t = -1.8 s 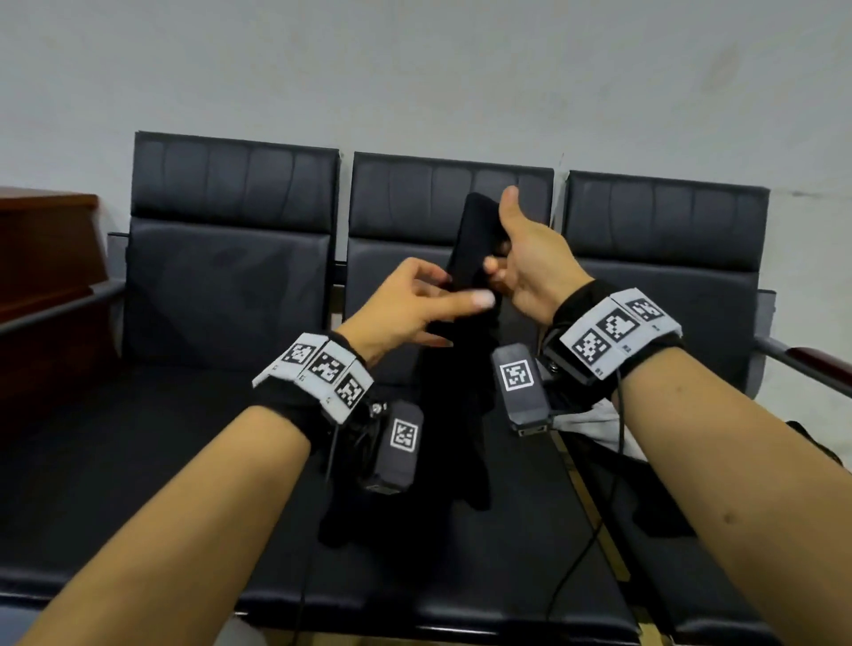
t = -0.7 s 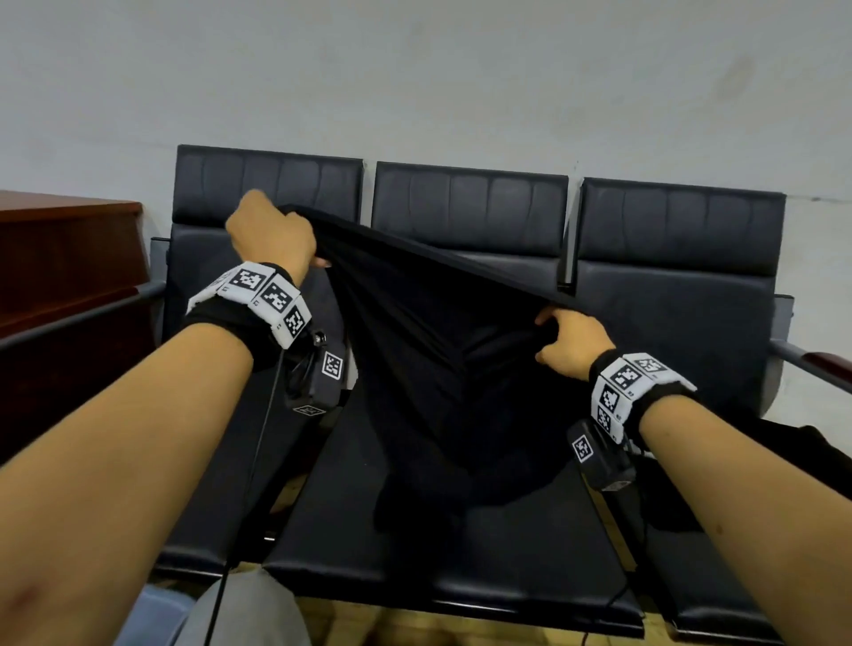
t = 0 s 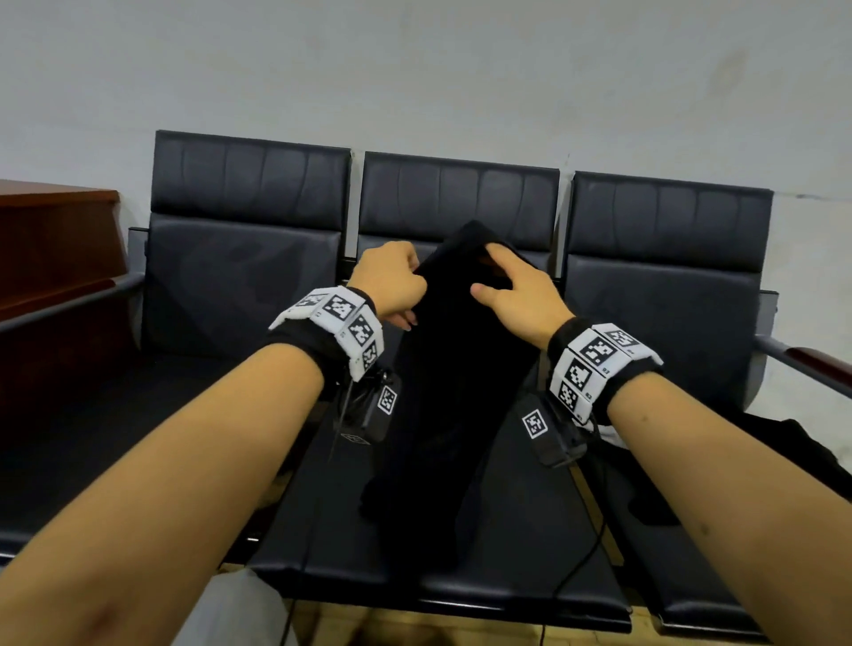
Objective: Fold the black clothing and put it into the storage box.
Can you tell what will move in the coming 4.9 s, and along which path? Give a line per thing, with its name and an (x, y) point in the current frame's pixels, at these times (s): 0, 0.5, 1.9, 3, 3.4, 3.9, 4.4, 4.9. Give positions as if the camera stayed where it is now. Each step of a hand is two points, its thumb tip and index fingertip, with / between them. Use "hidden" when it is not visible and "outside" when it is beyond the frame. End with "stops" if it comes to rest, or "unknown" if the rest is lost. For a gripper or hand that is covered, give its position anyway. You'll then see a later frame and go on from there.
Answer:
black sleeveless top: (442, 393) (438, 489) (464, 402) (440, 391) (427, 412) (432, 374) (387, 423) (410, 391)
left hand: (424, 280)/(423, 278) (379, 446)/(374, 452) (409, 284)/(376, 281) (373, 315)/(348, 307) (428, 231)/(437, 252) (445, 169)/(451, 164) (330, 289)/(314, 286) (333, 279)/(311, 274)
right hand: (476, 285)/(488, 241) (463, 424)/(465, 423) (471, 213)/(455, 210) (559, 227)/(545, 239) (494, 268)/(511, 258) (473, 324)/(469, 313) (532, 304)/(519, 306) (584, 212)/(543, 245)

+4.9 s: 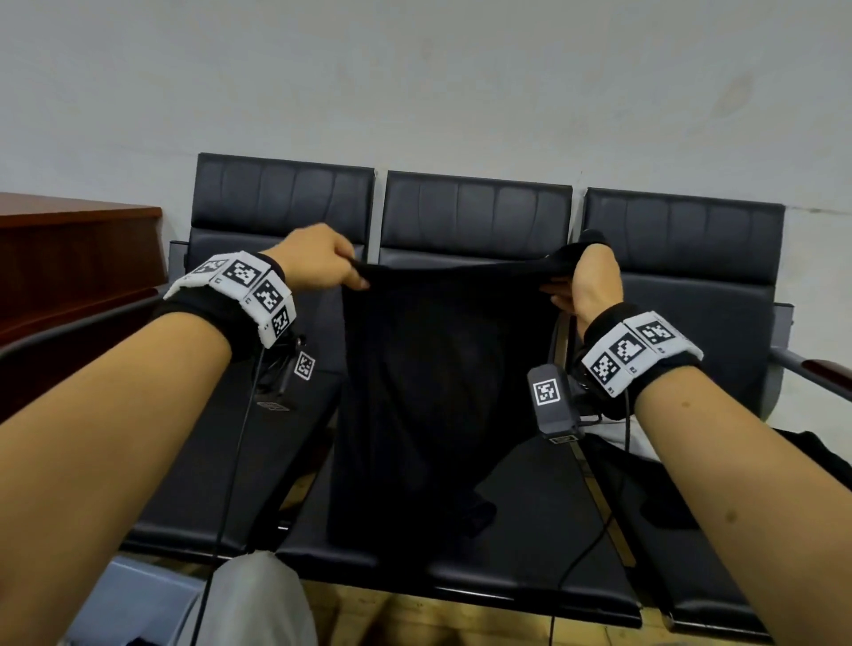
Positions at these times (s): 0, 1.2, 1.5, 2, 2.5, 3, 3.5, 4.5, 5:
black sleeveless top: (433, 386) (473, 237) (469, 312) (456, 493) (448, 455) (450, 459) (455, 463) (456, 406) (436, 437)
left hand: (366, 286)/(347, 281) (406, 196)/(418, 163) (412, 268)/(410, 264) (379, 444)/(368, 445) (423, 389)/(427, 382) (395, 400)/(394, 384) (362, 344)/(375, 345) (365, 291)/(364, 297) (311, 337)/(298, 340)
right hand: (591, 227)/(554, 257) (591, 138)/(618, 118) (601, 263)/(586, 232) (539, 474)/(528, 473) (493, 379)/(468, 375) (514, 412)/(507, 409) (558, 409)/(561, 407) (564, 339)/(559, 335) (563, 422)/(557, 428)

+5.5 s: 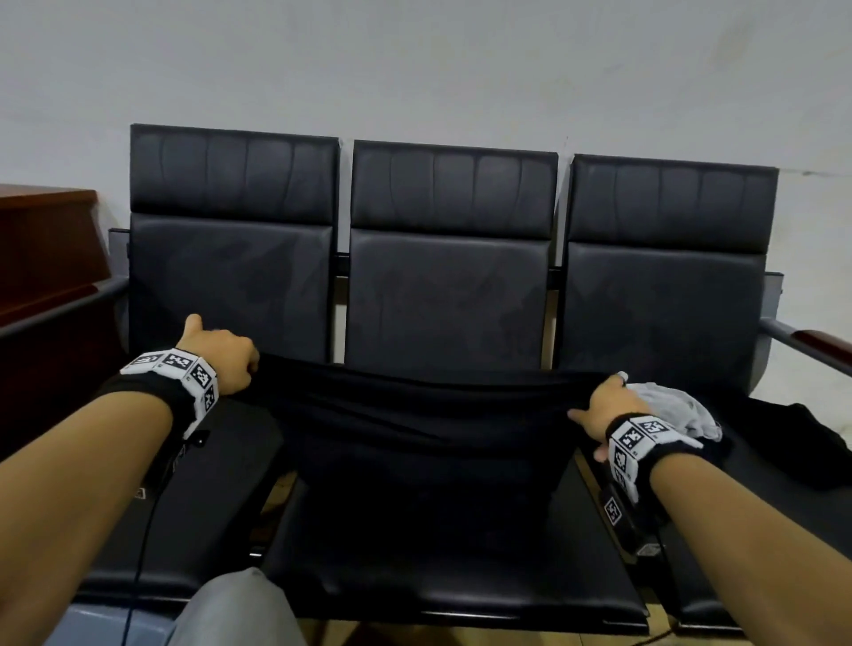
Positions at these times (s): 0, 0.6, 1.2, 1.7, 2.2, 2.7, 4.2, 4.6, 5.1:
black sleeveless top: (423, 453) (448, 361) (453, 335) (487, 366) (466, 369) (440, 429) (436, 444) (436, 467) (430, 511)
left hand: (242, 369)/(248, 374) (201, 224)/(212, 195) (212, 107)/(85, 18) (238, 48)/outside outside (363, 354)/(344, 321) (392, 385)/(367, 366) (388, 389)/(367, 372) (348, 487)/(321, 464)
right hand: (569, 405)/(609, 385) (651, 231)/(692, 186) (760, 157)/(843, 109) outside outside (523, 367)/(533, 367) (500, 391)/(513, 378) (495, 417)/(502, 398) (513, 508)/(531, 476)

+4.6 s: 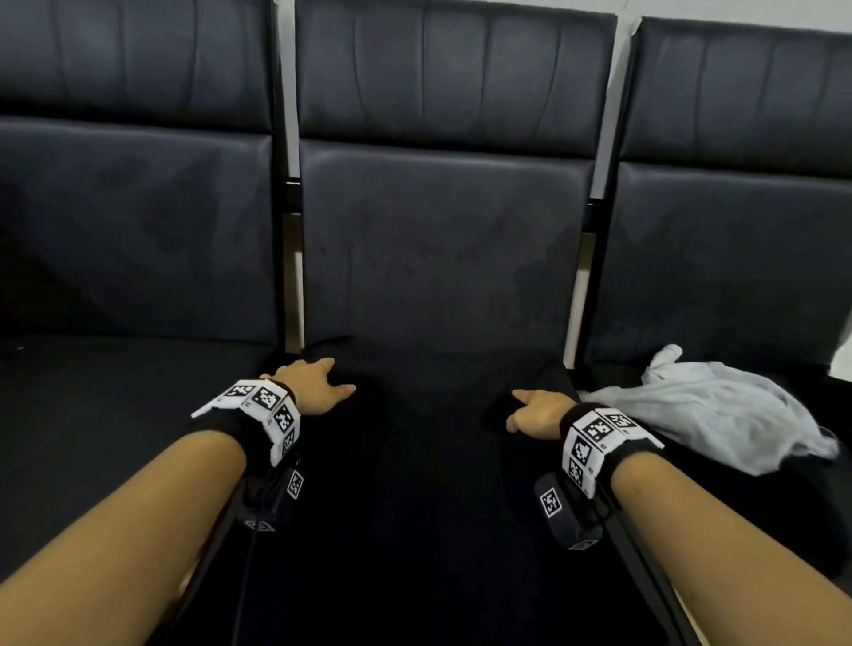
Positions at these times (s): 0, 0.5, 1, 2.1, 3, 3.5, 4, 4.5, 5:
black sleeveless top: (426, 493) (415, 579) (418, 607) (421, 628) outside outside outside outside outside
left hand: (356, 383)/(328, 354) (287, 554)/(250, 509) (259, 612)/(223, 595) outside outside outside/(302, 596) unknown
right hand: (509, 422)/(518, 389) (539, 575)/(563, 516) (577, 606)/(607, 591) outside outside outside outside outside (710, 492)/(723, 478)

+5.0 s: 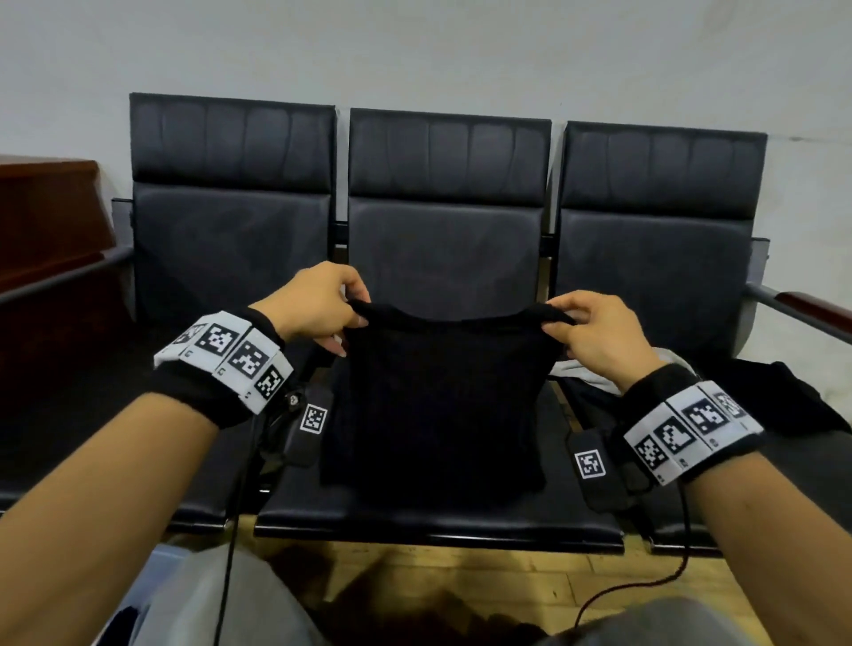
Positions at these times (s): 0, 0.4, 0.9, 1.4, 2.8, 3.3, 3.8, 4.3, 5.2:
black sleeveless top: (439, 406) (435, 395) (432, 398) (430, 385) (436, 390) (436, 387) (432, 410) (431, 414) (445, 321)
left hand: (361, 323)/(365, 311) (384, 319)/(381, 314) (387, 348)/(374, 344) (375, 402)/(356, 383) (355, 427)/(334, 417) (342, 402)/(342, 396) (303, 432)/(316, 429) (330, 449)/(329, 434) (271, 214)/(270, 208)
right hand: (540, 324)/(540, 314) (509, 323)/(511, 320) (488, 348)/(492, 351) (491, 407)/(495, 397) (546, 393)/(553, 397) (543, 399)/(567, 405) (544, 428)/(554, 406) (555, 433)/(536, 421) (628, 252)/(623, 240)

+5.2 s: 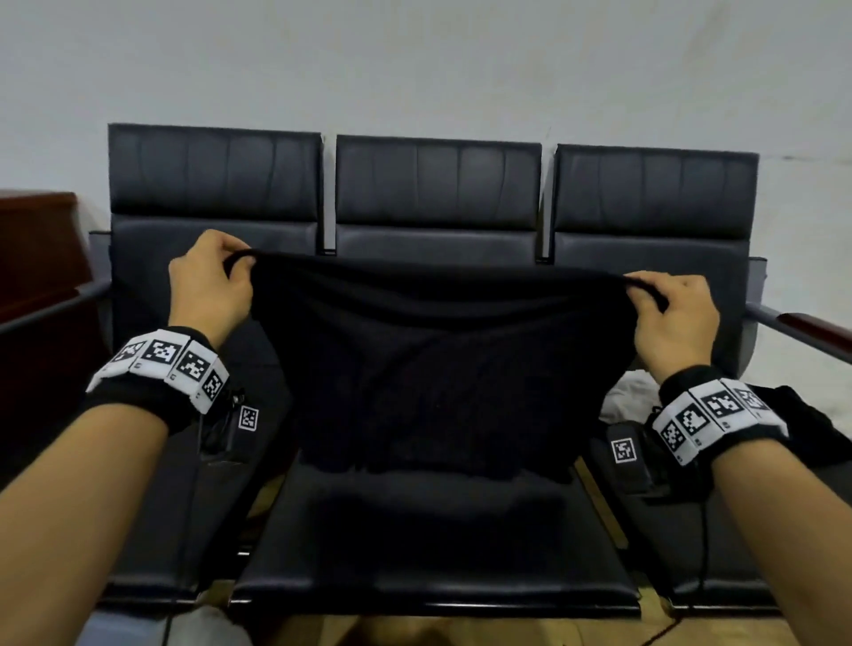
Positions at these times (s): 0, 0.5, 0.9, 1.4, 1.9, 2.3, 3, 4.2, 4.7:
black sleeveless top: (437, 366) (429, 373) (426, 327) (423, 482) (421, 448) (407, 448) (416, 440) (424, 393) (401, 461)
left hand: (246, 256)/(244, 249) (240, 235)/(239, 238) (261, 280)/(261, 281) (258, 471)/(254, 479) (317, 393)/(307, 393) (408, 441)/(402, 429) (391, 403)/(409, 393) (355, 323)/(362, 311) (344, 400)/(344, 401)
right hand: (631, 288)/(626, 275) (599, 267)/(598, 264) (592, 321)/(585, 317) (588, 502)/(577, 500) (513, 402)/(519, 396) (427, 405)/(425, 394) (426, 387)/(432, 377) (467, 301)/(478, 328) (432, 381)/(442, 407)

